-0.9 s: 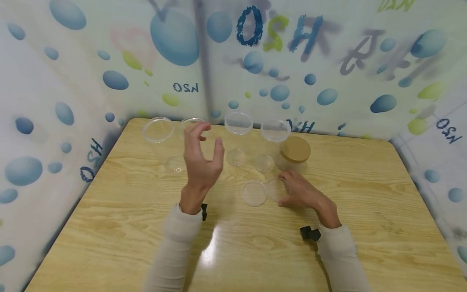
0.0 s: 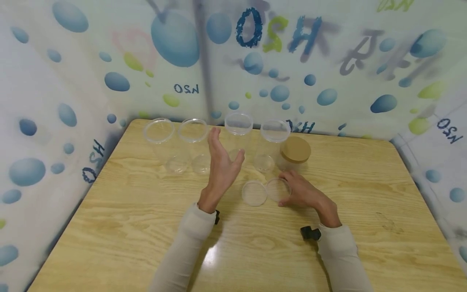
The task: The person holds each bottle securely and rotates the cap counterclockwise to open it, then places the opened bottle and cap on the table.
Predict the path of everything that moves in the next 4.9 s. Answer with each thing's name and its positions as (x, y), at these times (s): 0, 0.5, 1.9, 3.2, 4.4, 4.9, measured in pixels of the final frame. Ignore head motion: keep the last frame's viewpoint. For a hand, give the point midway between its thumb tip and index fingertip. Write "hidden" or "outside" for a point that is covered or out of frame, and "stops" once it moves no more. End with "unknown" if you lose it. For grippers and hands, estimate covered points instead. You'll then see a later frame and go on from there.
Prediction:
clear plastic jar: (238, 141) (238, 141) (238, 149) (251, 160) (259, 173) (259, 173)
translucent screw lid: (239, 122) (239, 122) (240, 132) (257, 145) (276, 166) (277, 167)
left hand: (226, 139) (229, 137) (236, 142) (249, 154) (264, 169) (265, 170)
right hand: (275, 190) (276, 191) (276, 189) (276, 167) (267, 164) (267, 168)

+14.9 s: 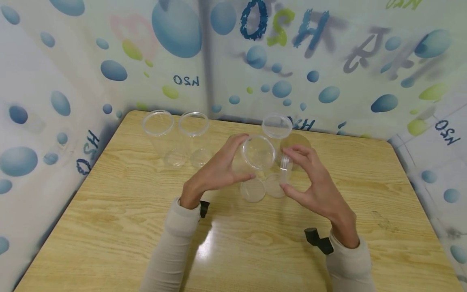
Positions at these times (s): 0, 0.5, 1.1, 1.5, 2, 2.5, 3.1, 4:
clear plastic jar: (250, 161) (246, 156) (239, 149) (230, 145) (221, 142) stops
translucent screw lid: (285, 168) (299, 163) (307, 174) (302, 181) (301, 186) (301, 187) stops
clear plastic jar: (198, 141) (198, 141) (198, 141) (193, 140) (187, 139) stops
left hand: (249, 157) (243, 149) (236, 141) (226, 136) (216, 133) (211, 133) (229, 130) (267, 136)
right hand: (281, 169) (296, 163) (303, 172) (299, 175) (297, 184) (296, 187) stops

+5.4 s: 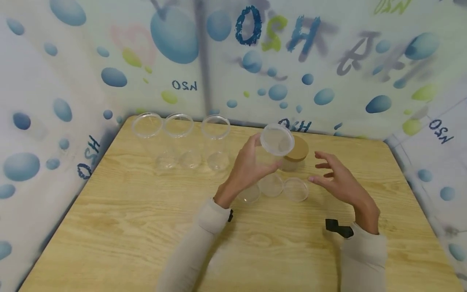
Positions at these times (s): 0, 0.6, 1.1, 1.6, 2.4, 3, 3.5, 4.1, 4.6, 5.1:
clear plastic jar: (269, 155) (271, 169) (266, 173) (263, 170) (261, 171) (263, 172) stops
translucent screw lid: (277, 140) (287, 160) (283, 166) (280, 165) (278, 166) (281, 168) stops
left hand: (269, 149) (272, 168) (267, 172) (263, 170) (261, 170) (265, 170) (262, 172) stops
right hand: (308, 164) (274, 159) (274, 167) stops

